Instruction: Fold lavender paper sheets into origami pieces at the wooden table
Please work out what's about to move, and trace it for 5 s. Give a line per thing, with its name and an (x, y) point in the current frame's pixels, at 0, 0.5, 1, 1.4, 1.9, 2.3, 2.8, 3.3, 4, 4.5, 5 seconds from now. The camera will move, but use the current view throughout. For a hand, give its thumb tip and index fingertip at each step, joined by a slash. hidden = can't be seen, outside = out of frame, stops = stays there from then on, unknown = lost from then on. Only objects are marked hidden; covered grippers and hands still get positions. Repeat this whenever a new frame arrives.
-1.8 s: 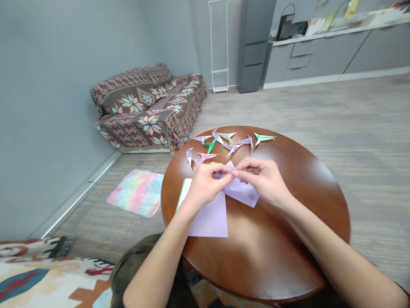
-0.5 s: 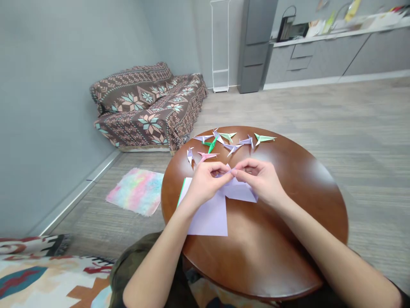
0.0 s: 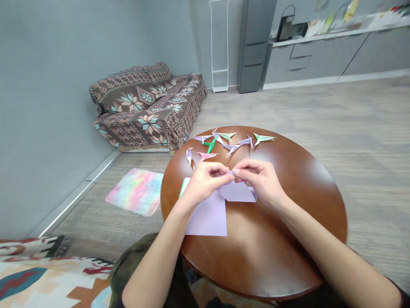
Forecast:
folded lavender origami sheet: (237, 189) (235, 191) (228, 204) (227, 207) (228, 209) (232, 200) (235, 198) (243, 194) (231, 183) (230, 188) (224, 184)
left hand: (237, 178)/(234, 180) (235, 178)/(230, 181) (226, 187)/(225, 190) (224, 189)/(226, 192) (226, 191)/(228, 194) (227, 187)/(226, 188) (231, 178)/(223, 172) (229, 190)/(232, 162) (227, 170)/(230, 166) (234, 175)/(230, 172) (231, 176)/(222, 162)
right hand: (232, 172)/(236, 175) (232, 172)/(234, 176) (238, 179)/(237, 182) (232, 187)/(234, 190) (233, 191)/(234, 194) (239, 168)/(239, 166) (230, 176)/(230, 179) (236, 166)/(241, 170) (238, 164)/(238, 168) (234, 175)/(235, 178) (234, 175)/(238, 179)

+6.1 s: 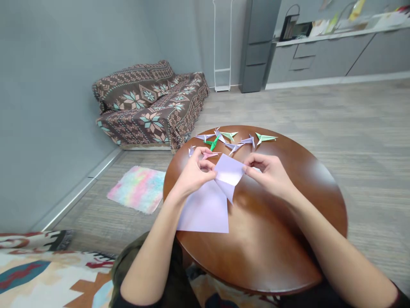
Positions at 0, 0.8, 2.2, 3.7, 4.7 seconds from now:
folded lavender origami sheet: (229, 175) (228, 177) (230, 175) (234, 181) (236, 180)
left hand: (217, 175)/(211, 157) (220, 180)/(218, 161) (227, 164)/(227, 163) (233, 168)/(233, 167) (233, 168)/(233, 166)
right hand: (242, 169)/(245, 172) (241, 170)/(243, 174) (240, 166)/(242, 170) (235, 171)/(237, 175) (236, 170)/(237, 173)

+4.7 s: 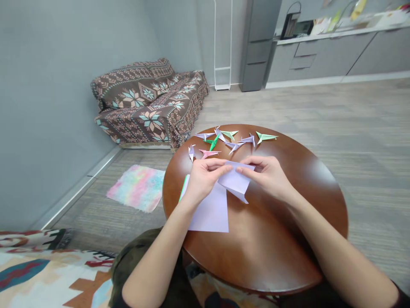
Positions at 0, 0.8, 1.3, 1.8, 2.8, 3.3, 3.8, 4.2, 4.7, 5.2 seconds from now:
left hand: (234, 167)/(233, 165) (242, 171)/(237, 168) (241, 170)/(233, 168) (240, 170)/(232, 167) (231, 174)/(228, 172) (230, 179)/(232, 179) (221, 172)/(223, 174) (231, 178)/(229, 181) (224, 174)/(220, 178) (224, 169)/(223, 174)
right hand: (236, 169)/(237, 172) (238, 168)/(240, 172) (242, 169)/(243, 173) (244, 164)/(246, 169) (242, 167)/(244, 171) (240, 178)/(241, 182) (242, 178)/(245, 180) (241, 179)/(242, 181) (242, 170)/(241, 164) (239, 170)/(240, 171)

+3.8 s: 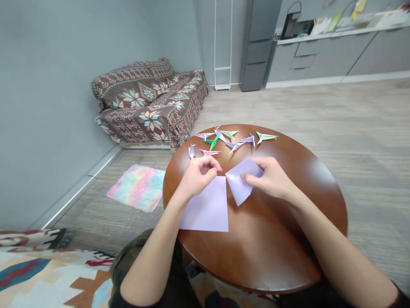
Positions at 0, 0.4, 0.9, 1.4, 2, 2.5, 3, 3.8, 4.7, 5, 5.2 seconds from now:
folded lavender origami sheet: (242, 181) (240, 182) (234, 177) (237, 174) (240, 176) (240, 178) (233, 188) (231, 197) (226, 180) (235, 183) (234, 166)
left hand: (221, 172)/(223, 174) (231, 178)/(229, 180) (224, 174)/(220, 177) (224, 169)/(223, 173) (228, 169)/(228, 166) (229, 170)/(225, 166) (237, 174)/(235, 173) (241, 180)/(235, 177) (225, 163)/(227, 163) (233, 173)/(230, 169) (228, 167)/(225, 165)
right hand: (243, 177)/(245, 180) (241, 179)/(242, 181) (242, 169)/(241, 164) (239, 169)/(240, 171) (237, 170)/(232, 167) (235, 177)/(233, 174) (237, 172)/(238, 174) (238, 179)/(241, 182) (236, 171)/(238, 165) (235, 169)/(240, 157) (254, 150)/(251, 149)

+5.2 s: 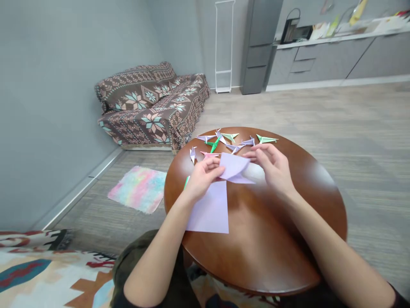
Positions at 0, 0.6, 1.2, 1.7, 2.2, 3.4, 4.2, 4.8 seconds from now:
folded lavender origami sheet: (234, 169) (231, 172) (231, 179) (232, 180) (227, 167) (224, 169) (225, 172) (225, 174)
left hand: (229, 169)/(225, 167) (221, 160)/(227, 168) (227, 173)/(232, 165) (234, 179)/(233, 164) (225, 165)/(217, 162) (227, 166)/(220, 157) (228, 166)/(224, 166) (222, 163)/(222, 165)
right hand: (254, 153)/(252, 152) (237, 167)/(237, 173) (235, 170)/(233, 173) (233, 172)/(237, 171) (235, 171)/(237, 159) (229, 176)/(227, 177) (233, 170)/(236, 176) (233, 171)/(236, 177)

